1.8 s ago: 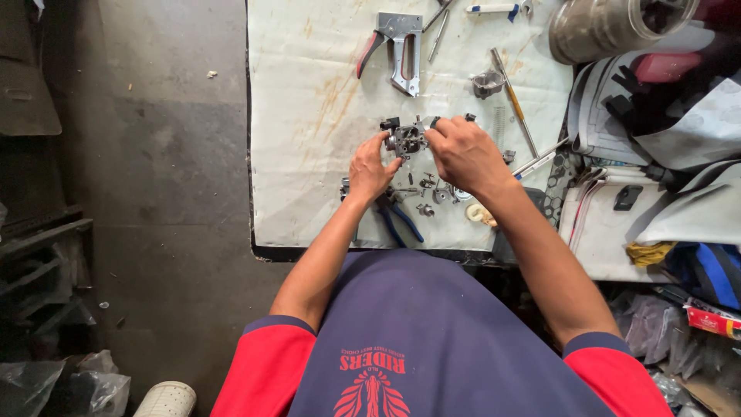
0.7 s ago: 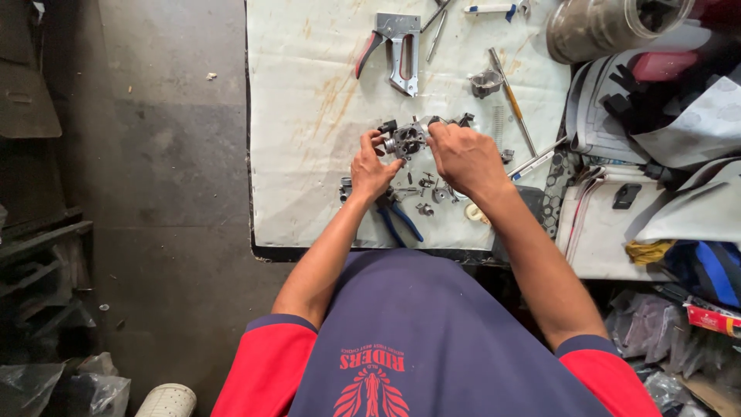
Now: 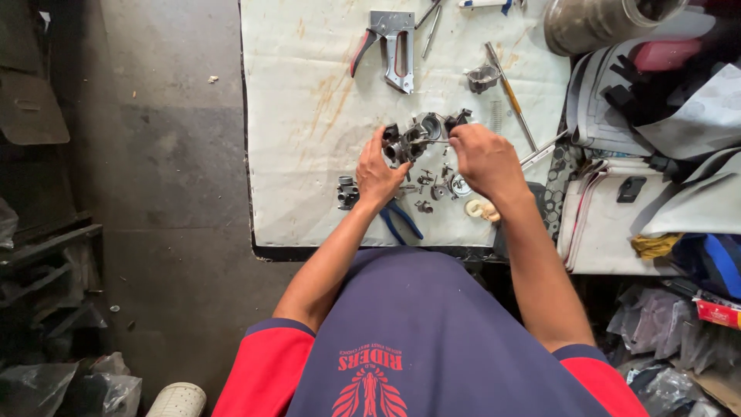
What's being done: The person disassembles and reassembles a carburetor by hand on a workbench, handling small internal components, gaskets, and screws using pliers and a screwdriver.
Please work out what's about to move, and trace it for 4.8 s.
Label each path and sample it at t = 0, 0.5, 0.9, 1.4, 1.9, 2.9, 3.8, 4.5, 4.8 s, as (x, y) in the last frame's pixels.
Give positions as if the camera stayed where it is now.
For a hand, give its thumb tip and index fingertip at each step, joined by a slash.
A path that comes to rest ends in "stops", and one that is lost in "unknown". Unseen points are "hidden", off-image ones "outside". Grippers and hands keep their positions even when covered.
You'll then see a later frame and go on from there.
metal carburetor body: (403, 145) (400, 152) (399, 155) (397, 156) (395, 157) (443, 199) (462, 228) (404, 211) (383, 210)
red-handled screwdriver: (447, 141) (461, 156) (459, 156) (459, 161) (459, 166) (519, 213) (539, 232) (464, 177) (421, 159)
left hand: (409, 165)/(381, 126) (408, 173)/(389, 132) (405, 177)/(389, 135) (401, 177)/(385, 137) (399, 177)/(382, 138) (447, 218)/(432, 195) (459, 247)/(452, 244) (406, 227)/(367, 201) (372, 224)/(352, 196)
right hand: (453, 143)/(455, 137) (470, 153)/(470, 153) (466, 160)/(466, 153) (462, 163)/(461, 150) (461, 163)/(462, 152) (523, 219)/(527, 205) (541, 239)/(546, 227) (459, 186)/(458, 178) (422, 170)/(421, 163)

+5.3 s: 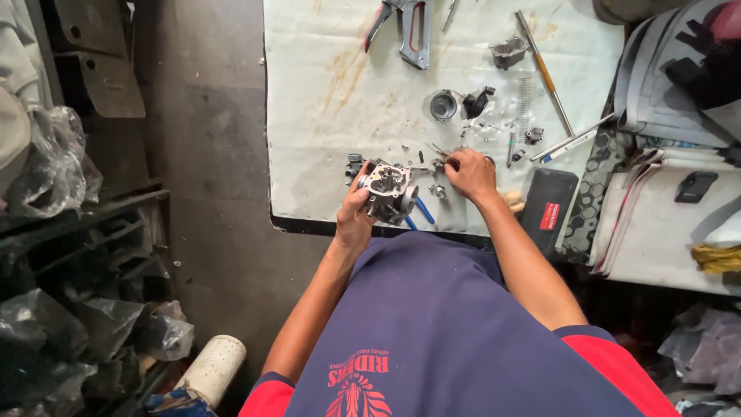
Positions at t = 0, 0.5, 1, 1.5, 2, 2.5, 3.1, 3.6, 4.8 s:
metal carburetor body: (388, 191) (386, 187) (388, 172) (380, 173) (400, 181) (405, 179) (403, 181) (424, 182) (446, 199)
red-handled screwdriver: (446, 156) (496, 151) (452, 167) (495, 163) (479, 156) (465, 177) (464, 167) (521, 195) (582, 233)
small brass jet: hidden hidden hidden hidden hidden hidden hidden (479, 179) (480, 209)
left hand: (363, 193)/(370, 163) (362, 179)/(383, 156) (368, 162)/(389, 142) (360, 162)/(378, 142) (380, 170)/(397, 149) (385, 169)/(401, 147) (386, 175)/(398, 147) (412, 192)/(416, 139) (438, 213)/(435, 152)
right hand: (447, 165)/(450, 161) (477, 154)/(482, 148) (449, 173)/(453, 169) (480, 166)/(484, 160) (475, 166)/(474, 158) (457, 182)/(465, 180) (455, 168)/(459, 171) (483, 182)/(487, 176) (587, 243)/(602, 224)

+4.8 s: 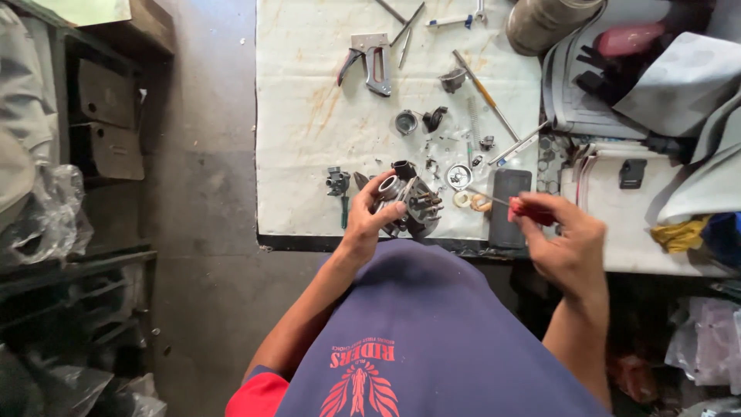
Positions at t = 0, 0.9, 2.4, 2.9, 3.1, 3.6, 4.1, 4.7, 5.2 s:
metal carburetor body: (408, 202) (388, 214) (391, 206) (385, 212) (382, 211) (375, 207) (361, 189) (355, 177) (360, 186)
red-handled screwdriver: (509, 204) (504, 194) (491, 195) (485, 200) (480, 199) (471, 206) (454, 201) (444, 198) (440, 211)
small brass jet: (435, 206) (428, 216) (430, 208) (425, 215) (421, 215) (414, 214) (397, 203) (389, 191) (391, 200)
left hand: (401, 208)/(396, 170) (411, 236)/(374, 178) (417, 224)/(377, 175) (406, 230)/(374, 181) (404, 230)/(373, 181) (392, 227)/(367, 177) (372, 211)/(358, 159) (366, 199)/(355, 147) (372, 208)/(360, 157)
right hand: (516, 213)/(520, 192) (512, 185)/(520, 176) (498, 203)/(506, 184) (492, 210)/(489, 190) (487, 208)/(487, 187) (479, 216)/(483, 194) (460, 208)/(464, 191) (447, 210)/(459, 191) (441, 217)/(450, 206)

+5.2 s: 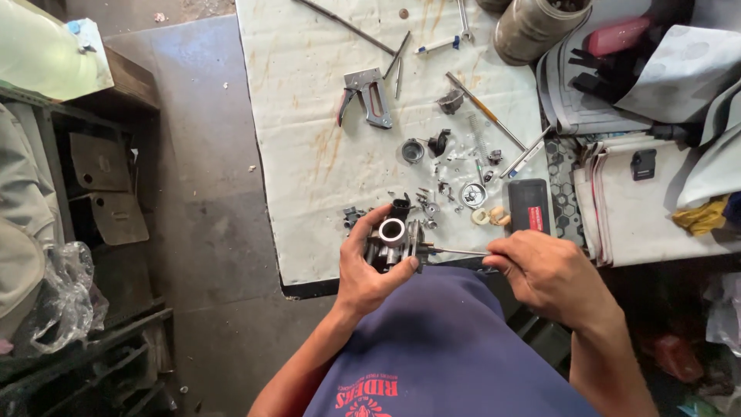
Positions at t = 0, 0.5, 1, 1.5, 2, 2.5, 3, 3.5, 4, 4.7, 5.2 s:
metal carburetor body: (397, 239) (396, 241) (390, 240) (395, 231) (407, 228) (406, 235) (408, 238) (408, 239) (381, 244) (395, 241) (398, 237)
red-handled screwdriver: (484, 254) (526, 212) (443, 208) (424, 204) (477, 198) (487, 205) (491, 210) (485, 211) (450, 202) (476, 217) (478, 231)
slender brass jet tube: hidden hidden hidden hidden (452, 202) (461, 214) (465, 214) (461, 216) (435, 205) (433, 194) (433, 194)
left hand: (414, 261)/(391, 208) (385, 241)/(387, 215) (363, 226)/(397, 226) (375, 226)/(393, 212) (403, 234)/(398, 207) (396, 238)/(396, 214) (395, 238)/(402, 217) (400, 241)/(400, 217) (374, 241)/(375, 227) (394, 245)/(385, 221) (409, 250)/(390, 213)
right hand: (487, 260)/(493, 248) (524, 209)/(518, 214) (436, 213)/(437, 208) (428, 210)/(429, 208) (455, 207)/(459, 200) (467, 216)/(465, 210) (471, 218)/(463, 211) (464, 222)/(461, 210) (437, 209)/(438, 206) (488, 215)/(486, 212) (493, 213)/(495, 225)

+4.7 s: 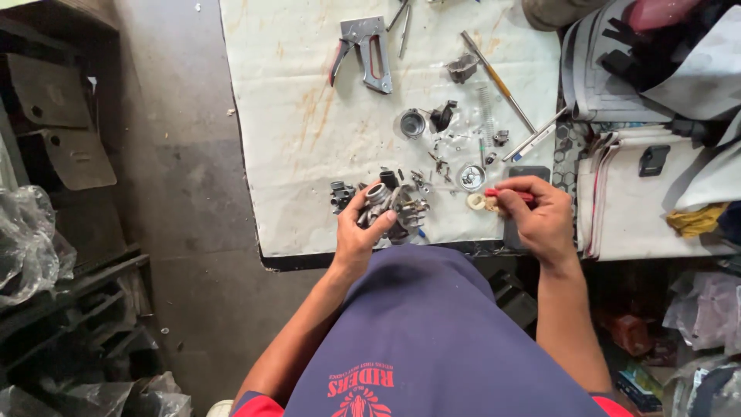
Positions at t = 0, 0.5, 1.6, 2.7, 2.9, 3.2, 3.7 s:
metal carburetor body: (394, 208) (399, 208) (396, 218) (399, 221) (408, 225) (411, 229) (439, 247)
red-handled screwdriver: (486, 192) (487, 211) (481, 221) (482, 225) (470, 239) (495, 218) (532, 244)
left hand: (393, 215)/(384, 183) (410, 226)/(392, 179) (409, 236)/(388, 190) (412, 239)/(390, 192) (419, 243)/(398, 193) (420, 243)/(405, 199) (444, 260)/(432, 216)
right hand: (500, 193)/(498, 188) (509, 194)/(507, 206) (492, 217)/(493, 210) (487, 231)/(489, 214) (475, 233)/(478, 217) (517, 211)/(525, 198) (564, 240)/(573, 227)

